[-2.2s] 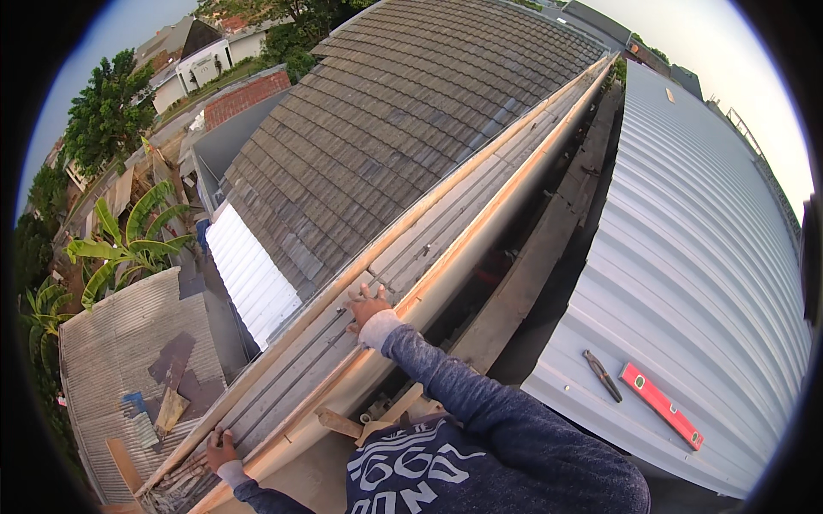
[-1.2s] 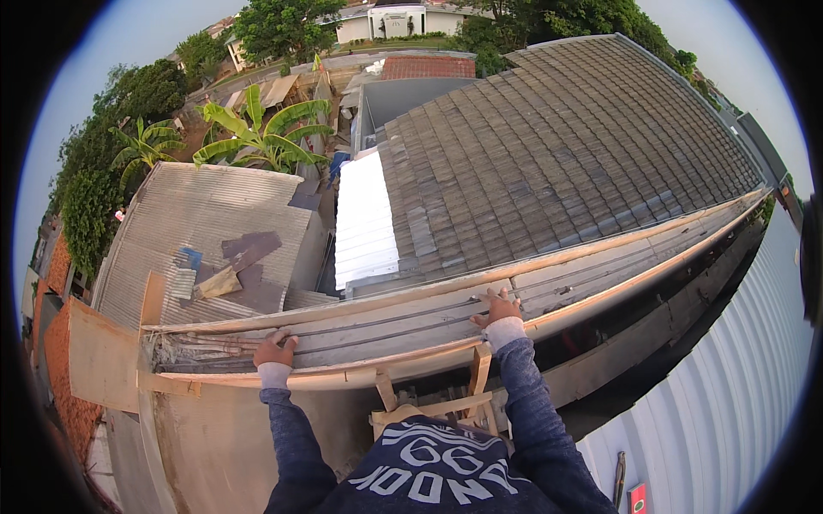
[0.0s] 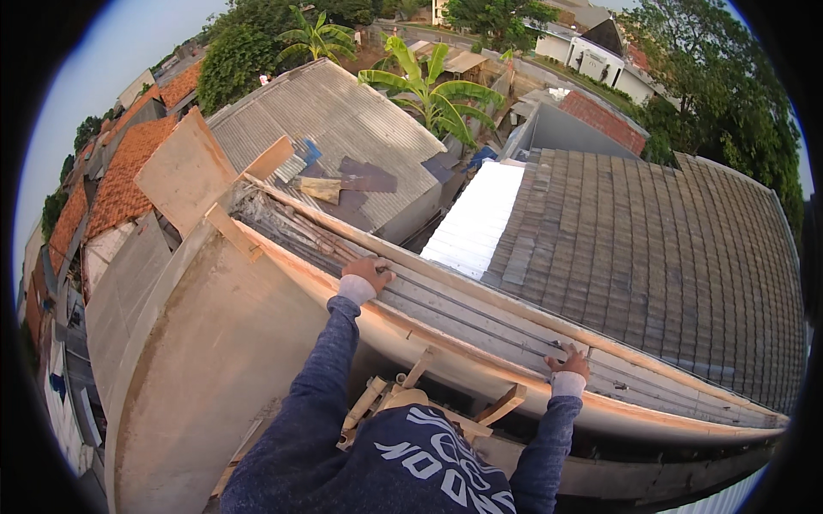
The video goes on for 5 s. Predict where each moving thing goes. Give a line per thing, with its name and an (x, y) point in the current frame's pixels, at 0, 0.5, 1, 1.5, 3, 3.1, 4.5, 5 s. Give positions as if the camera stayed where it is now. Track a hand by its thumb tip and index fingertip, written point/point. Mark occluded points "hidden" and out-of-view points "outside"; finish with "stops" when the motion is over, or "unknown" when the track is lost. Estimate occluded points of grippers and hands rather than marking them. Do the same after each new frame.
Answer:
left hand: (392, 276)/(386, 268) (389, 277)/(385, 266) (390, 276)/(385, 265) (394, 278)/(388, 268) (376, 270)/(374, 259) stops

